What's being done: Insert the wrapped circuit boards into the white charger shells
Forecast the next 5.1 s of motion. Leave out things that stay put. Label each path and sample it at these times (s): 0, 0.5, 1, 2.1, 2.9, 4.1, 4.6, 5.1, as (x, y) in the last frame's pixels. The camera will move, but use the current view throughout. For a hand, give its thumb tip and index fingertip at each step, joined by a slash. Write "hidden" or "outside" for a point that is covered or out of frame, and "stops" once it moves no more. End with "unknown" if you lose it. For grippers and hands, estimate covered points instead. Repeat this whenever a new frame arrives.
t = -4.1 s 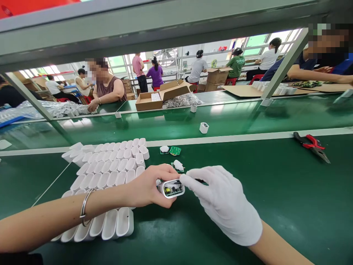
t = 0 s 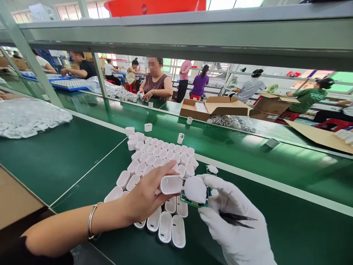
white charger shell: (171, 185) (165, 188) (167, 193) (229, 157) (233, 155) stops
white charger shell: (140, 137) (140, 137) (140, 137) hidden (134, 120) (175, 168) stops
white-wrapped green circuit board: (195, 191) (181, 198) (176, 200) hidden hidden hidden hidden hidden
white-wrapped green circuit board: (212, 169) (212, 169) (212, 169) (212, 169) (219, 168) (187, 173) (187, 174) (185, 176)
black tweezers: (236, 219) (220, 231) (200, 229) (238, 156) (224, 166) (207, 185) (205, 183) (201, 183)
left hand: (175, 188)/(178, 165) (165, 183)/(174, 176) (169, 183)/(177, 180) (150, 136)/(150, 128) (140, 125)/(136, 120) (183, 179)/(187, 162) (177, 172)/(185, 161) (174, 173)/(183, 163)
right hand: (199, 203)/(199, 181) (187, 210)/(188, 191) (179, 206)/(176, 181) (225, 159)/(225, 157) (217, 173)/(218, 169) (193, 181)/(184, 168) (193, 182)/(183, 162) (188, 185)/(185, 170)

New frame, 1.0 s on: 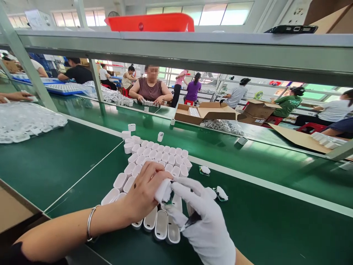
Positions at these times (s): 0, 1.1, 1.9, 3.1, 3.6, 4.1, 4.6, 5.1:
white charger shell: (163, 191) (219, 158) (223, 156) stops
white charger shell: (136, 140) hidden (131, 124) (170, 168) (169, 169) (169, 171) (167, 165) (169, 167)
white-wrapped green circuit board: (205, 170) (205, 170) (212, 169) (181, 172) (181, 173) (179, 176) (182, 171) (178, 172)
black tweezers: (192, 220) (227, 157) (215, 167) (199, 182) (197, 180) (193, 181) (198, 179) (191, 188)
left hand: (165, 182)/(172, 178) (147, 139)/(146, 132) (137, 129)/(133, 124) (178, 179)/(181, 162) (172, 172)/(179, 161) (170, 174)/(178, 164) (173, 174)/(179, 160) (174, 168)/(181, 162)
right hand: (174, 202)/(171, 178) (216, 159)/(216, 159) (210, 173)/(211, 170) (187, 179)/(178, 167) (187, 180)/(178, 162) (182, 183)/(179, 169) (185, 177)/(180, 165) (185, 180)/(178, 166)

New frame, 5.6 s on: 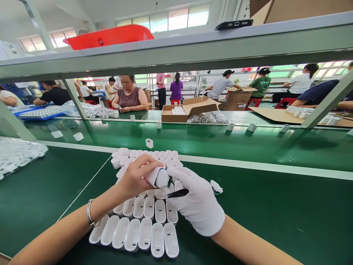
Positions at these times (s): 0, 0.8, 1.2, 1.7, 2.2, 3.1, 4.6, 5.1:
white charger shell: (154, 176) (160, 188) (157, 183) (157, 183) (151, 175) (150, 176) (151, 184) (144, 185)
white-wrapped green circuit board: (162, 179) (161, 189) (160, 183) (165, 182) (164, 179) (164, 181) (158, 185) (155, 187)
black tweezers: (177, 194) (185, 178) (184, 197) (181, 196) (187, 202) (184, 207) (182, 169) (185, 185)
left hand: (163, 178)/(164, 166) (171, 213)/(170, 180) (170, 190)/(167, 171) (167, 181)/(167, 170) (163, 173)/(164, 164) (159, 169)/(165, 165) (162, 186)/(169, 177) (160, 189)/(168, 182)
right hand: (170, 187)/(162, 170) (156, 188)/(157, 176) (162, 189)/(163, 169) (172, 185)/(164, 175) (174, 188)/(166, 174) (175, 191)/(168, 180) (189, 159)/(178, 160) (185, 189)/(178, 188)

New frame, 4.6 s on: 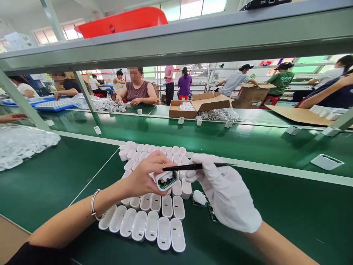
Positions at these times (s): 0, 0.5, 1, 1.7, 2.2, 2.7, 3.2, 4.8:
white charger shell: (166, 180) (160, 181) (163, 186) (197, 142) (212, 146) stops
white charger shell: (124, 155) (124, 155) (124, 155) (124, 155) (124, 155) (152, 148) (179, 197) outside
white-wrapped green circuit board: (226, 187) (226, 187) (226, 187) (226, 187) (226, 187) (226, 187) (235, 193) outside
black tweezers: (196, 166) (202, 184) (246, 154) (209, 141) (230, 157) (232, 167) (236, 181) (248, 194)
left hand: (171, 182)/(179, 174) (169, 185)/(178, 178) (168, 191)/(179, 183) (147, 144)/(149, 138) (137, 143)/(135, 144) (153, 154)/(154, 140) (180, 205)/(182, 187) outside/(228, 260)
right hand: (205, 156)/(190, 156) (200, 188)/(194, 187) (245, 145)/(238, 156) (199, 142)/(202, 145) (231, 163)/(227, 151) (234, 191)/(222, 173) (240, 199)/(225, 191) outside

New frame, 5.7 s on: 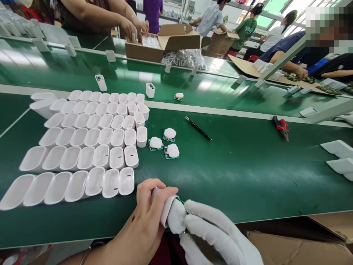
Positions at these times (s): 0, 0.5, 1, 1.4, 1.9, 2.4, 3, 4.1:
white charger shell: (167, 209) (168, 212) (168, 202) (167, 198) (168, 198) (168, 198) (168, 197) hidden
white-wrapped green circuit board: (174, 213) (171, 213) (168, 204) (167, 200) (168, 199) (169, 199) (168, 198) hidden
black tweezers: (198, 128) (198, 128) (198, 128) (198, 128) (181, 168) (192, 193) (188, 196) hidden
left hand: (151, 213)/(175, 192) (161, 214)/(177, 193) (168, 205)/(176, 187) (166, 201)/(165, 172) (163, 200)/(167, 178) (162, 200)/(169, 185) (163, 202)/(170, 188) (42, 109)/(50, 94)

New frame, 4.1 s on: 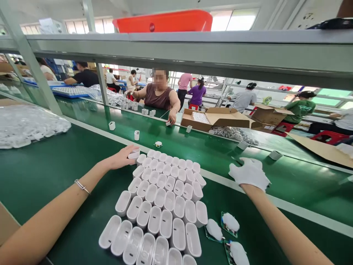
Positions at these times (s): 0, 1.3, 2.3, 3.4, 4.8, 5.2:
white charger shell: (133, 155) outside outside outside outside outside
white-wrapped green circuit board: (158, 144) hidden outside outside outside outside
left hand: (132, 159)/(138, 148) outside outside outside outside outside

